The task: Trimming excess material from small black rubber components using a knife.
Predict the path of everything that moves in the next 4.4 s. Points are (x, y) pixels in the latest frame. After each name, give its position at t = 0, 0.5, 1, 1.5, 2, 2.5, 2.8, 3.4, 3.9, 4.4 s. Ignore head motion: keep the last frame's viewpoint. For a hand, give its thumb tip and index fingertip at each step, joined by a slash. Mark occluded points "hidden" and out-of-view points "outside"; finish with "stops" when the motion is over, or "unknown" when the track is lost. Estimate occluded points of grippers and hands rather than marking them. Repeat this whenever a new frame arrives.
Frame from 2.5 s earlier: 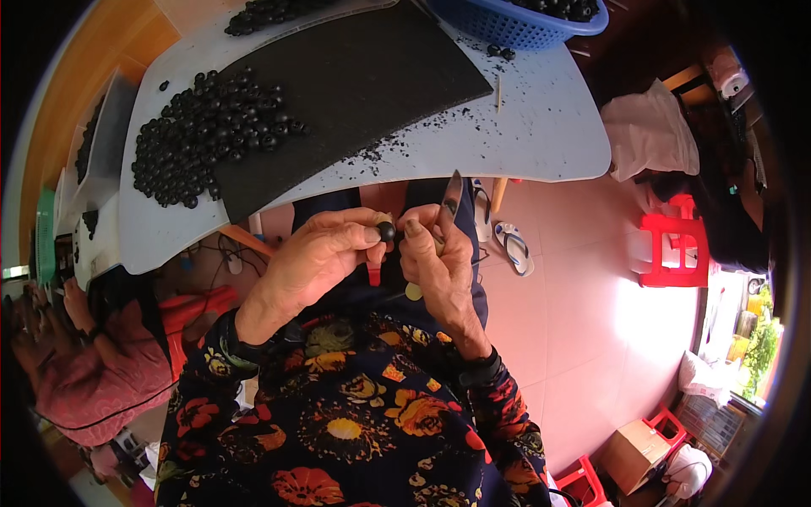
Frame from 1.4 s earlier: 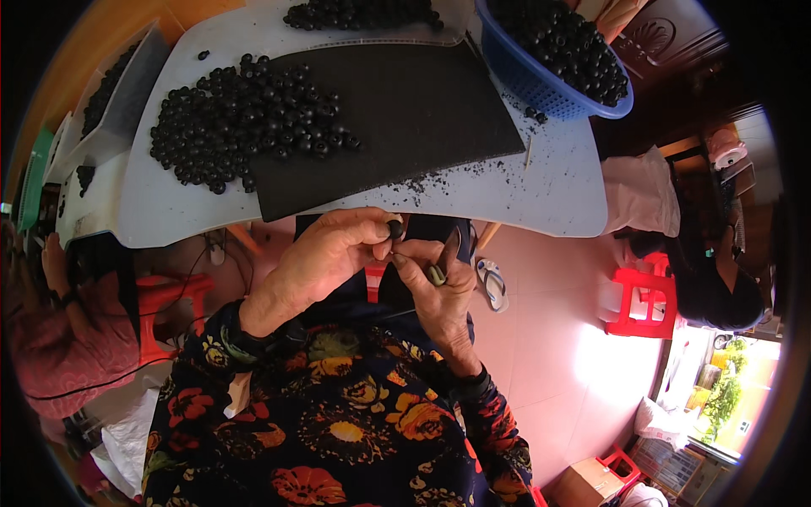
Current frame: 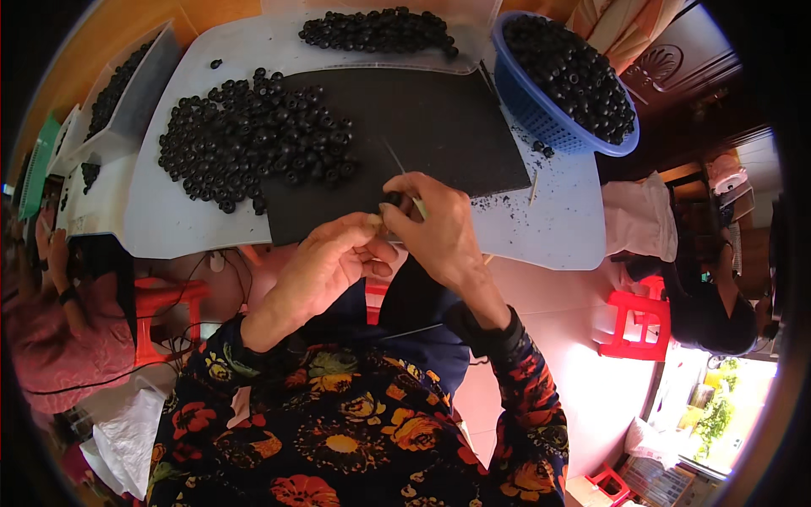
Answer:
small knife with pale green handle: (413, 193) (441, 257) (451, 272) (422, 289) (423, 294) (445, 290) (459, 295) (441, 294) (422, 301) (437, 291)
small black rubber component: (392, 200) (396, 246) (403, 265) (412, 267) (414, 269) (421, 297) (422, 287) (413, 274) (414, 281) (414, 287)
left hand: (363, 228)/(381, 233) (384, 250)/(404, 245) (395, 271)/(412, 254) (400, 274)/(419, 262) (400, 277)/(419, 262) (414, 301)/(429, 289) (414, 293)/(428, 279) (405, 280)/(420, 271) (407, 285)/(420, 279) (408, 291)/(422, 284)
right hand: (391, 209)/(397, 189) (395, 266)/(397, 237) (421, 263)/(416, 272) (410, 282)/(419, 282) (407, 290)/(423, 287) (438, 287)/(435, 294) (444, 286)/(426, 297) (426, 284)/(423, 292) (410, 299)/(420, 286) (427, 283)/(428, 294)

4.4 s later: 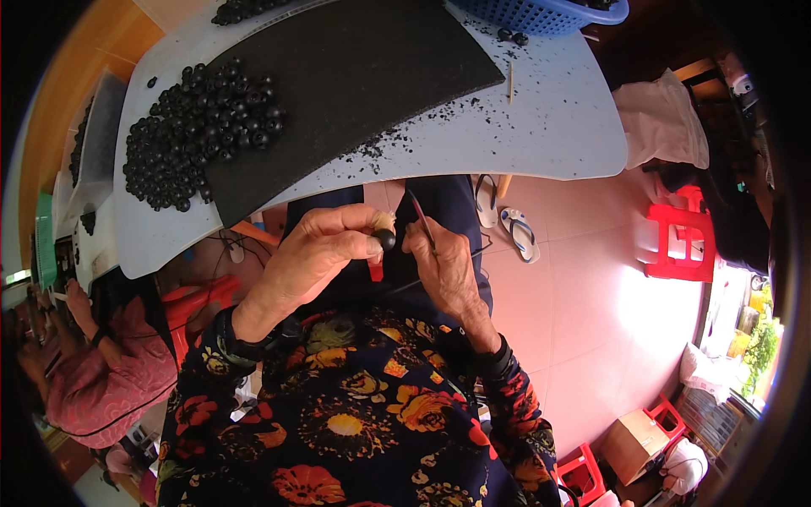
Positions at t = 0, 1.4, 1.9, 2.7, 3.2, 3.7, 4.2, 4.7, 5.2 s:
small knife with pale green handle: (428, 237) outside (324, 66) (420, 211) (422, 221) (418, 221) (428, 224) (432, 228) (406, 249)
small black rubber component: (384, 240) outside hidden hidden hidden hidden hidden hidden hidden
small black rubber component: hidden hidden (308, 81) (378, 215) (380, 223) (377, 220) (380, 219) (387, 224) (385, 224)
left hand: (375, 246)/(396, 235) (333, 208)/(355, 204) (305, 200)/(328, 193) (376, 232)/(383, 196) (383, 235)/(389, 205) (378, 235)/(391, 204) (378, 234)/(388, 198) (379, 238)/(383, 209) (374, 233)/(390, 217)
right hand: (413, 231)/(420, 243) outside (313, 90)/(311, 73) (397, 200)/(383, 205) (383, 215)/(380, 221) (387, 217)/(378, 216) (400, 214)/(388, 218) (410, 211)/(394, 229) (394, 249)/(402, 243)

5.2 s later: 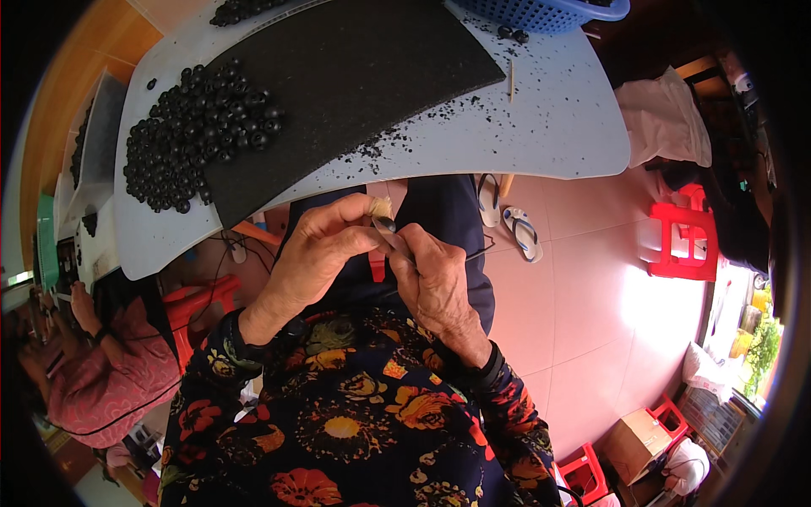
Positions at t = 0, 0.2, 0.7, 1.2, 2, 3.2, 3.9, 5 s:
small knife with pale green handle: (405, 250) (405, 251) (446, 236) (438, 245) (407, 262) (403, 263) (417, 251) (387, 50)
small black rubber component: (384, 224) (385, 227) (392, 254) (390, 241) (385, 241) (383, 239) (381, 243) (334, 82)
left hand: (372, 234)/(389, 217) (371, 241)/(391, 221) (386, 256)/(404, 246) (381, 251)/(399, 237) (376, 250)/(394, 237) (374, 248)/(391, 237) (374, 252)/(389, 245) (345, 236)/(371, 223)
right hand: (393, 250)/(401, 244) (390, 252)/(404, 245) (432, 233)/(436, 241) (400, 246)/(408, 251) (396, 264)/(412, 256) (392, 266)/(406, 260) (406, 250)/(415, 255) (340, 67)/(344, 60)

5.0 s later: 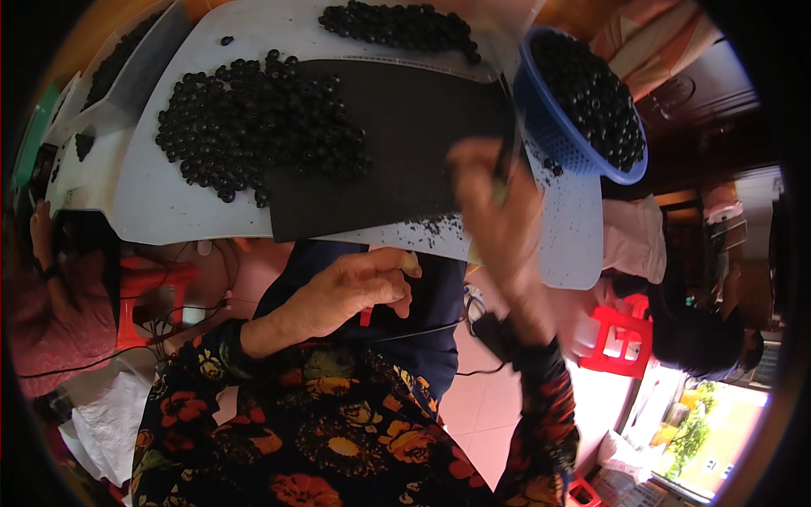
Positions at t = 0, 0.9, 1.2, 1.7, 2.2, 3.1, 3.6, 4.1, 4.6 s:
small knife with pale green handle: (502, 171) (425, 197) (427, 275) (451, 292) (456, 296) (445, 304) (412, 312) (412, 310) (444, 291)
small black rubber component: hidden (388, 198) (400, 254) (414, 276) (417, 282) (413, 278) (411, 290) (408, 289) (408, 306)
left hand: (399, 289)/(415, 283) (363, 240)/(382, 225) (393, 260)/(401, 236) (413, 288)/(420, 264) (414, 296)/(431, 270) (409, 290)/(420, 270) (401, 296)/(417, 275) (394, 297)/(412, 274) (402, 318)/(415, 312)
right hand: (465, 164)/(463, 156) (397, 207)/(396, 191) (403, 268)/(403, 248) (430, 281)/(417, 277) (432, 284)/(423, 286) (427, 294)/(419, 297) (403, 311)/(418, 308) (403, 311)/(417, 307) (435, 287)/(435, 297)

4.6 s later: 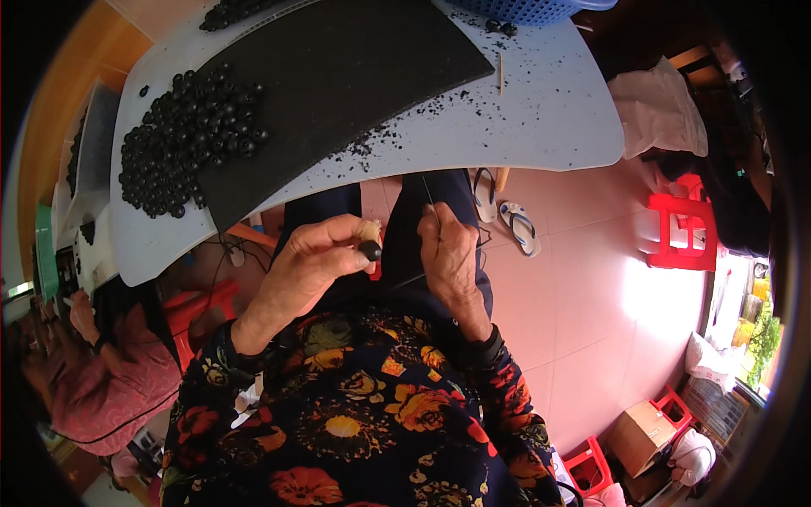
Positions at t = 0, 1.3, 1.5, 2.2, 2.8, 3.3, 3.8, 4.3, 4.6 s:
small knife with pale green handle: (435, 218) (395, 265) (386, 261) (415, 257) (387, 255) (389, 248) (407, 245) (417, 221) (380, 229)
small black rubber component: (370, 250) (371, 241) (369, 239) (369, 242) (369, 235) (369, 237) (380, 238) (356, 228) (350, 219)
left hand: (364, 266)/(382, 254) (365, 253)/(384, 238) (360, 252)/(379, 236) (361, 253)/(380, 234) (363, 246)/(377, 222) (365, 247)/(380, 225) (368, 250)/(383, 229) (342, 234)/(366, 220) (332, 232)/(360, 210)
right hand: (421, 217)/(427, 228) (386, 260)/(400, 262) (378, 262)/(393, 258) (389, 254)/(400, 259) (379, 259)/(394, 257) (380, 252)/(397, 249) (381, 238)/(379, 251) (387, 217)/(380, 227) (341, 235)/(341, 203)

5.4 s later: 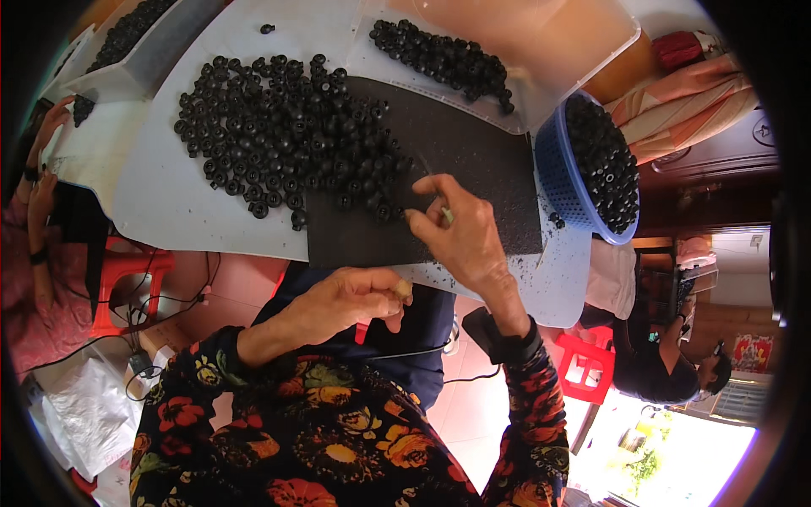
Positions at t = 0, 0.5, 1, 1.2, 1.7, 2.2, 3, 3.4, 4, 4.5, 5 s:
small knife with pale green handle: (444, 207) (447, 245) (470, 301) (465, 311) (437, 329) (422, 321) (433, 330) (420, 336) (417, 334) (448, 333) (443, 330)
small black rubber component: (398, 213) (427, 244) (426, 300) (426, 301) (426, 304) (426, 307) (427, 322) (420, 319) (419, 319) (429, 326) (422, 323)
left hand: (395, 305)/(407, 305) (399, 282)/(413, 288) (418, 299)/(434, 295) (419, 306)/(434, 300) (419, 312)/(430, 303) (417, 315)/(430, 303) (422, 328)/(432, 322) (409, 324)/(428, 314) (409, 323)/(424, 315) (427, 332)/(430, 327) (422, 334)/(427, 314)
right hand: (418, 212)/(427, 191) (431, 257)/(440, 239) (442, 307)/(441, 292) (449, 301)/(436, 302) (428, 312)/(427, 317) (413, 324)/(427, 322) (426, 326)/(430, 332) (412, 334)/(423, 337) (409, 330)/(420, 335) (445, 321)/(422, 338) (436, 323)/(416, 335)

